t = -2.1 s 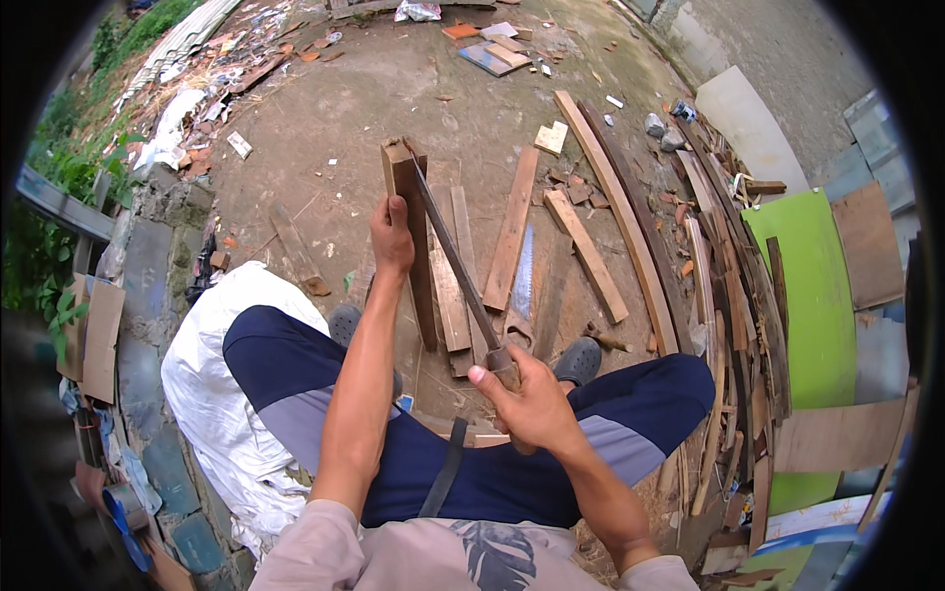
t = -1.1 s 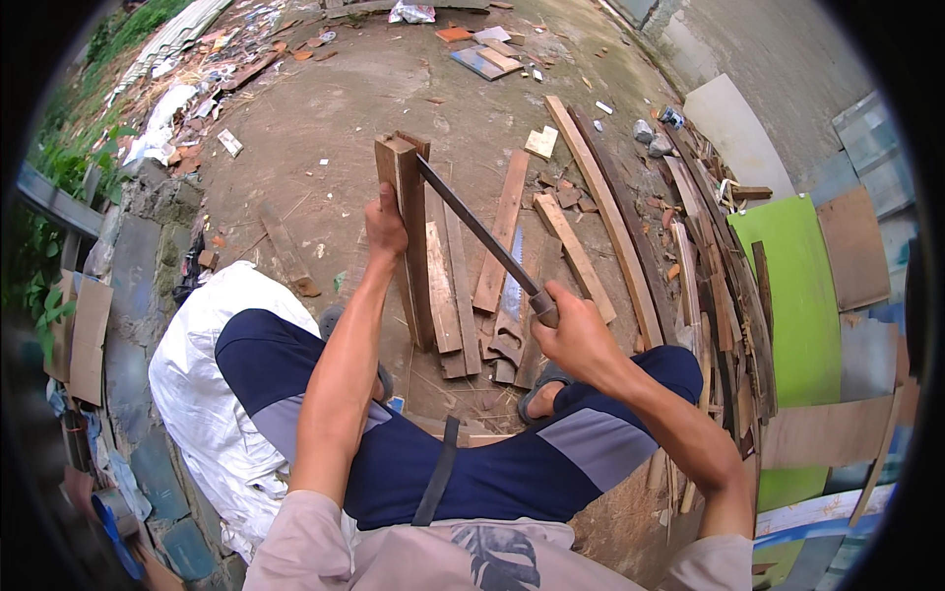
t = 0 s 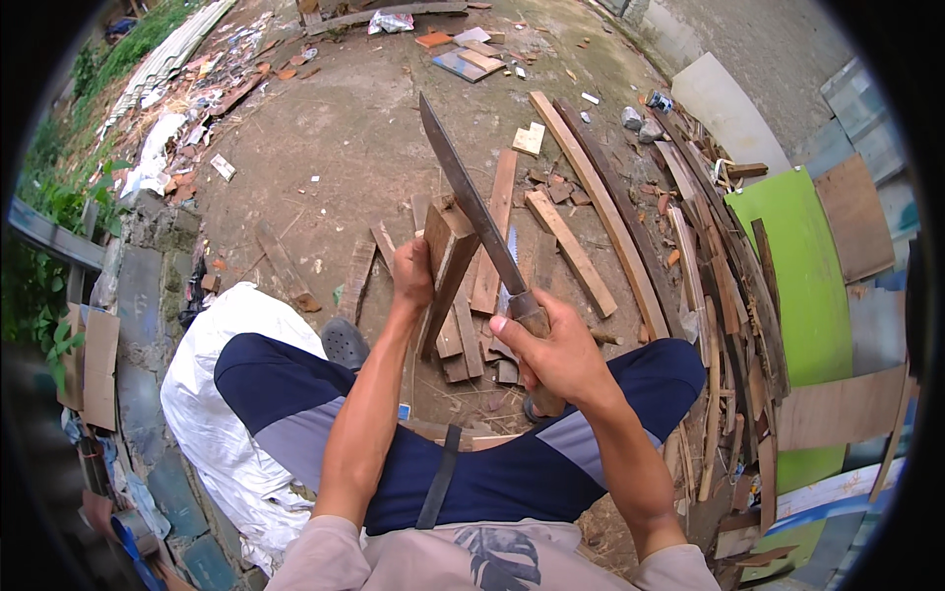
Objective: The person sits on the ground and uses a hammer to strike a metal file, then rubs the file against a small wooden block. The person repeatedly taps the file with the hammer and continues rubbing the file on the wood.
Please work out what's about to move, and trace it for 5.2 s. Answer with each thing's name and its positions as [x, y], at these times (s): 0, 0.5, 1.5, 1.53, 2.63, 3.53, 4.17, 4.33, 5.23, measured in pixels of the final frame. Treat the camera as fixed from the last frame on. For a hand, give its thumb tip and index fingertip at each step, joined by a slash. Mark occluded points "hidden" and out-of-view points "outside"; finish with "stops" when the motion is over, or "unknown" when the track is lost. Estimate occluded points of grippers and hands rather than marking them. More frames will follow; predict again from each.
machete with wooden handle: [489, 236] [486, 256] [458, 310] [456, 316] [391, 356] [398, 375] [404, 338] [405, 338] [512, 262]
brown wooden plank with notched end: [446, 266] [436, 267] [417, 295] [410, 297] [368, 331] [375, 330] [384, 324] [392, 320] [419, 316]
left hand: [417, 239]/[428, 262] [404, 239]/[422, 260] [423, 147]/[415, 84] [423, 162]/[417, 100] [360, 162]/[368, 139] [403, 233]/[362, 255] [334, 298]/[317, 230] [361, 365]/[343, 287] [286, 252]/[443, 292]
right hand: [493, 322]/[500, 309] [490, 339]/[503, 339] [480, 381]/[500, 365] [480, 383]/[500, 368] [433, 411]/[450, 397] [404, 455]/[424, 456] [406, 430]/[425, 434] [408, 433]/[426, 437] [459, 370]/[478, 339]

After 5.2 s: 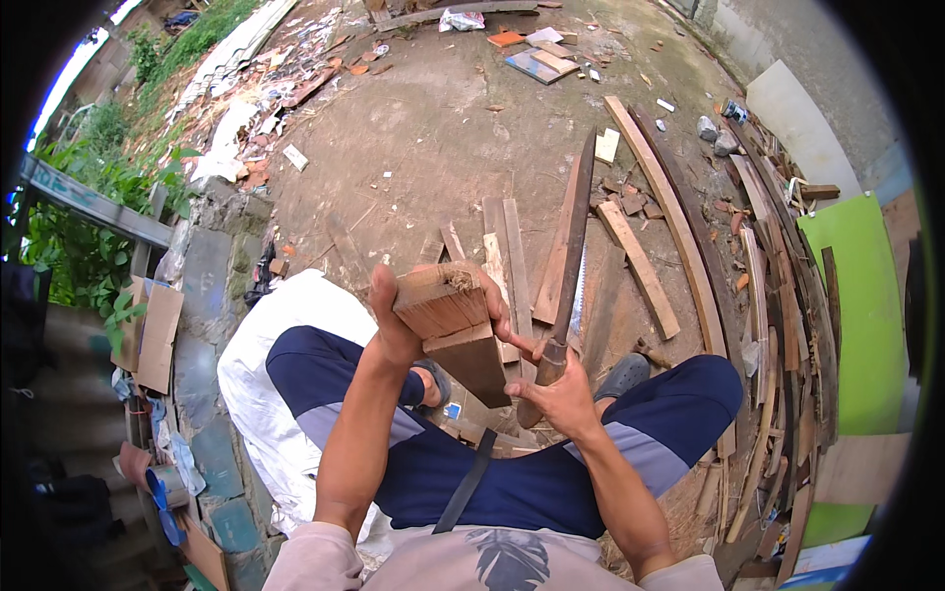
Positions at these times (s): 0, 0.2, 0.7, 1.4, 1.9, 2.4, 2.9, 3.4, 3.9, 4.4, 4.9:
machete with wooden handle: [570, 281] [572, 277] [614, 300] [591, 268] [567, 273] [637, 187] [624, 231] [640, 234] [604, 244] [548, 246] [512, 272]
brown wooden plank with notched end: [461, 334] [477, 323] [527, 299] [525, 296] [480, 250] [539, 277] [436, 251] [485, 204] [517, 226] [529, 239] [511, 233]
left hand: [335, 263]/[488, 311] [359, 225]/[507, 288] [494, 239]/[524, 243] [539, 307]/[537, 273] [507, 279]/[455, 234] [560, 298]/[541, 260] [430, 245]/[433, 234] [489, 221]/[463, 177] [517, 238]/[481, 197] [495, 233]/[497, 211] [443, 222]/[471, 208]
right hand: [504, 384]/[529, 354] [503, 380]/[536, 356] [526, 352]/[560, 341] [540, 329]/[543, 324] [526, 331]/[530, 325] [578, 258]/[592, 244] [590, 277]/[598, 277] [604, 268]/[609, 271] [574, 310]/[580, 315] [539, 330]/[553, 325] [525, 356]/[539, 346]

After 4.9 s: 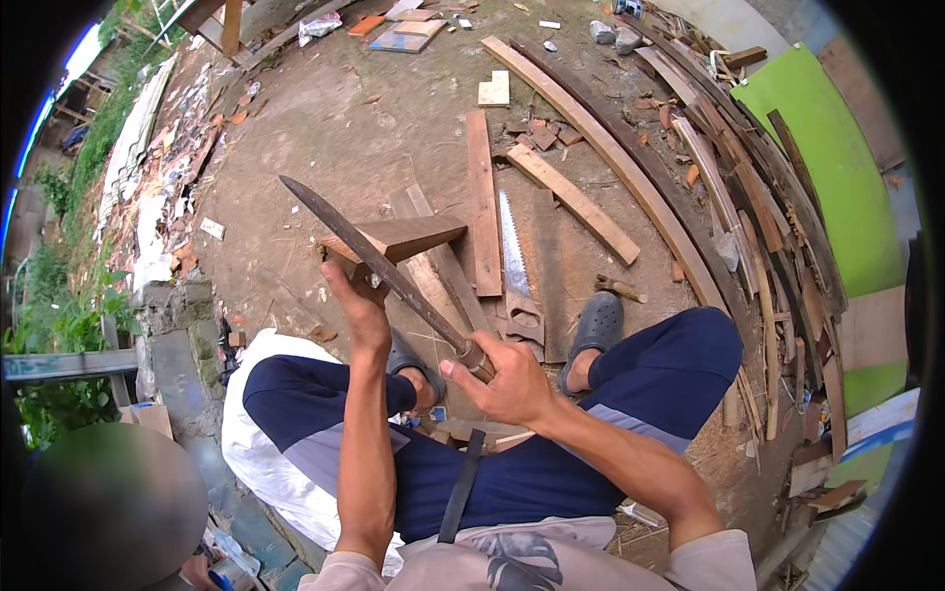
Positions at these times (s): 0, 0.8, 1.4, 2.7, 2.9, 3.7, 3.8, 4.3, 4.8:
machete with wooden handle: [402, 287] [402, 216] [416, 238] [489, 244] [482, 251] [468, 296] [474, 286] [454, 286] [537, 248]
brown wooden plank with notched end: [393, 241] [418, 223] [405, 238] [379, 241] [410, 252] [428, 287] [429, 287] [428, 283] [415, 275]
left hand: [314, 267]/[347, 231] [376, 214]/[374, 199] [335, 253]/[351, 215] [423, 235]/[379, 219] [460, 265]/[371, 198] [375, 266]/[420, 233] [367, 256]/[421, 230] [349, 238]/[421, 222] [373, 247]/[401, 230]
right hand: [446, 370]/[463, 349] [450, 309]/[465, 295] [449, 324]/[469, 310] [504, 290]/[520, 296] [495, 311]/[518, 291] [484, 352]/[499, 317] [475, 357]/[496, 322] [471, 357]/[489, 339] [541, 304]/[555, 304]

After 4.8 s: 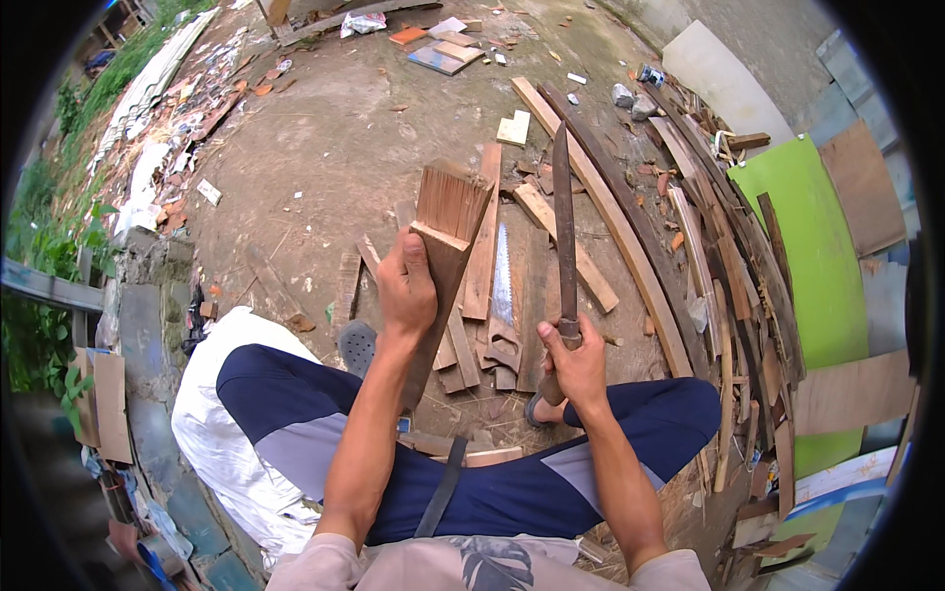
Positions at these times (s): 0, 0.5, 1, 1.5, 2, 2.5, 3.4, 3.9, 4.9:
machete with wooden handle: [567, 266] [559, 294] [561, 297] [549, 300] stops
brown wooden plank with notched end: [439, 273] [408, 284] [384, 355] [388, 353] [381, 323] [390, 326] [396, 328] [401, 329] [410, 330]
hand saw with wooden handle: [502, 298] [502, 298] [502, 298] [502, 287] [519, 280] [542, 294] [515, 282] [460, 304] [500, 301]
left hand: [412, 237]/[430, 230] [484, 239]/[475, 239] [455, 346]/[452, 338] [441, 365]/[442, 326] [427, 302]/[423, 300] [434, 325]/[429, 299] [440, 324]/[422, 307] [453, 321]/[435, 293] [446, 332]/[437, 303]
right hand: [540, 324]/[549, 327] [557, 325]/[572, 323] [552, 337]/[575, 320] [496, 370]/[499, 356] [513, 341]/[530, 338] [579, 355]/[582, 359] [545, 355]/[554, 350] [482, 386]/[502, 351] [490, 404]/[501, 361]

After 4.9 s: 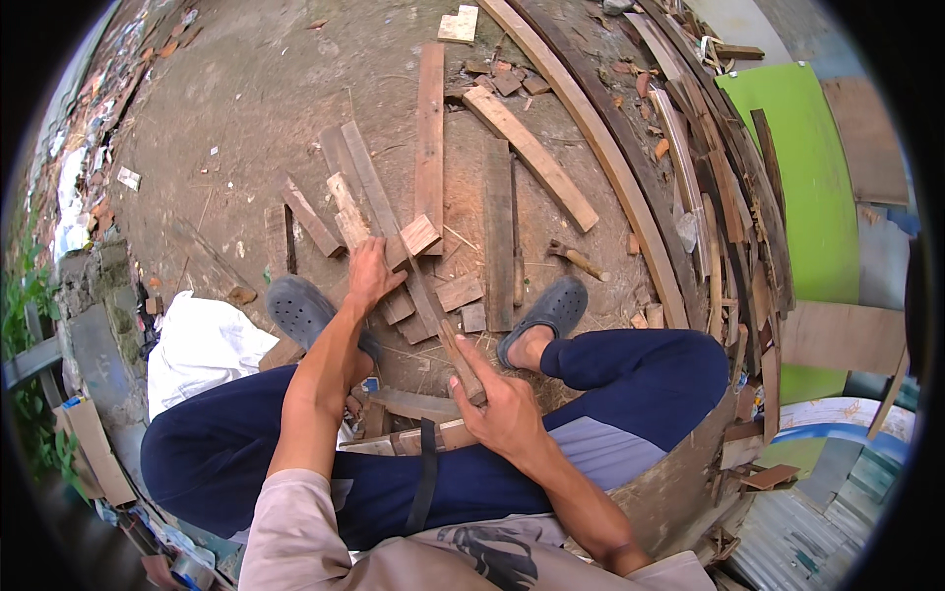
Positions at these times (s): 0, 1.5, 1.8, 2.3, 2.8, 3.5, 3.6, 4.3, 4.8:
brown wooden plank with notched end: [359, 278] [359, 262] [361, 269] [363, 263] [370, 268] [379, 266] [376, 268] [381, 261] [382, 260]
hand saw with wooden handle: [439, 318] [424, 286] [425, 287] [440, 292] [446, 285] [448, 274] [454, 290] [461, 303] [445, 256]
left hand: [400, 273]/[384, 242] [396, 253]/[375, 230] [394, 259]/[375, 232] [395, 256]/[380, 232] [411, 258]/[396, 233] stops
right hand: [455, 386]/[463, 331] [422, 361]/[432, 300] [426, 361]/[436, 303] [439, 360]/[449, 306] [439, 341]/[451, 286] [437, 344]/[448, 288] [437, 356]/[449, 298] [448, 358]/[458, 302] [439, 320]/[450, 267]

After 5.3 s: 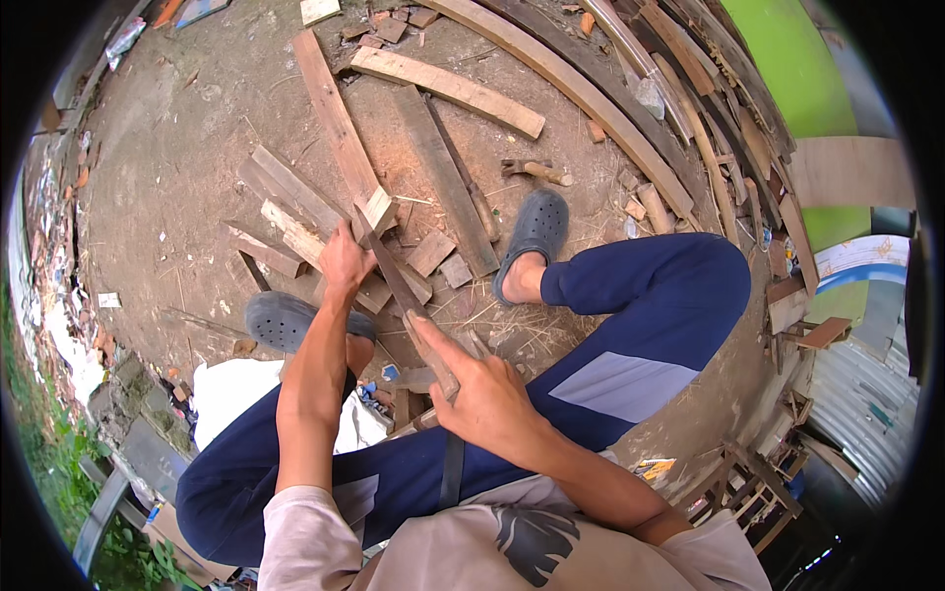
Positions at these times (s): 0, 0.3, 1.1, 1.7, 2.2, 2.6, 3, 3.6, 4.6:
hand saw with wooden handle: [405, 298] [397, 289] [367, 232] [397, 279] [380, 259] [409, 303] [400, 289] [407, 302] [393, 281]
right hand: [418, 357]/[407, 289] [415, 350]/[405, 292] [398, 309]/[390, 249] [407, 337]/[403, 265] [413, 345]/[397, 274] [429, 361]/[411, 292] [417, 348]/[407, 288] [430, 373]/[418, 308] [413, 343]/[402, 273]

